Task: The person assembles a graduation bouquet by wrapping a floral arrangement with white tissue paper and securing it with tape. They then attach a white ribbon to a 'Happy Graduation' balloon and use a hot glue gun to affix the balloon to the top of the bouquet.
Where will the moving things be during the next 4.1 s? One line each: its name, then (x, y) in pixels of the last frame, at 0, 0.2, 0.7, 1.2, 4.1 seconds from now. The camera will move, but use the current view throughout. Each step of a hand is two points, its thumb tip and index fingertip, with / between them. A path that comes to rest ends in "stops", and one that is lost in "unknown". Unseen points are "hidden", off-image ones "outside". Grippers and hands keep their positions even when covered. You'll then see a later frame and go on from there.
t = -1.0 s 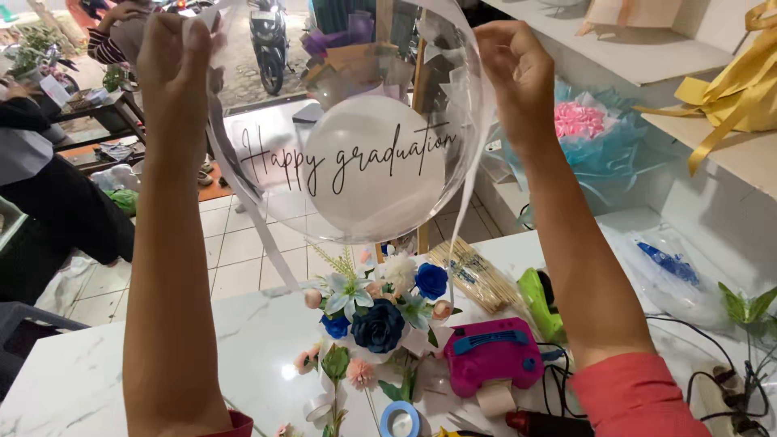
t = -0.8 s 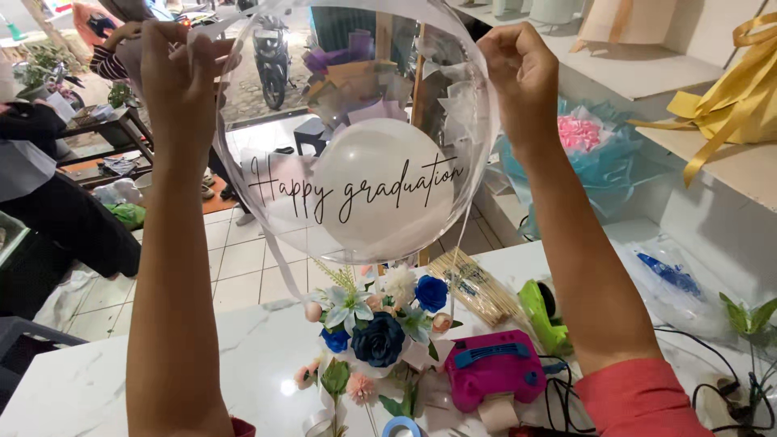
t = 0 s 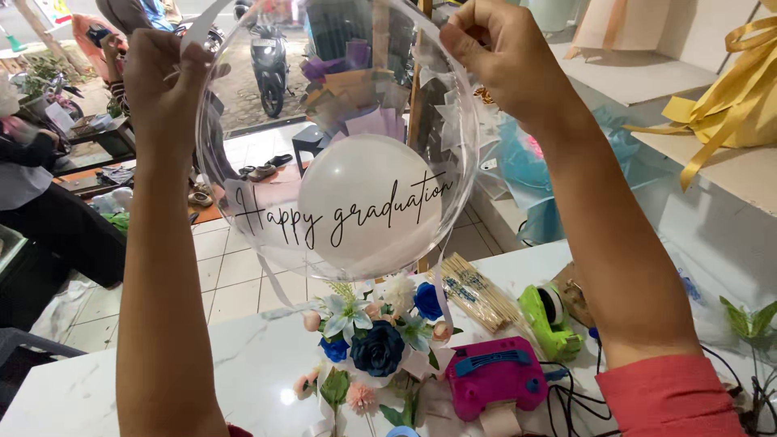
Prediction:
white ribbon: (262, 261) (264, 263) (262, 265) (263, 275) (423, 225)
left hand: (197, 43)/(186, 53) (196, 42)/(183, 53) (189, 61)/(183, 70) (176, 92)/(180, 100) (225, 236)/(237, 221)
right hand: (438, 28)/(451, 50) outside/(463, 27) (442, 7)/(444, 18) (483, 152)/(468, 106) outside/(487, 435)

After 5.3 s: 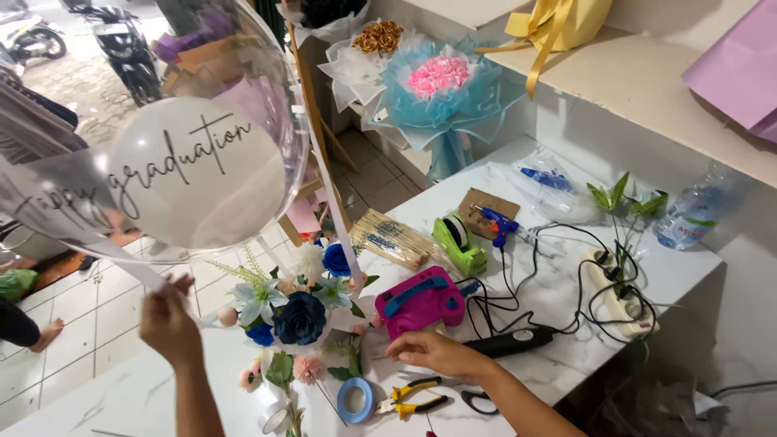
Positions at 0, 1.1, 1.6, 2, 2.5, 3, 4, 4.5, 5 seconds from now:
white ribbon: (136, 269) (139, 273) (177, 263) (177, 267) (176, 277) (173, 287) (180, 294) (188, 288) hidden
flower bouquet with clear graduation balloon: (231, 212) (231, 212) (247, 204) (241, 197) (246, 194) (243, 193) (253, 191) stops
left hand: (164, 283)/(173, 276) (200, 324)/(203, 316) (248, 319)/(252, 313) (250, 316)/(265, 322) (246, 326)/(259, 317) (238, 331)/(247, 328) (250, 340)/(251, 346) (279, 332)/(282, 329) unknown

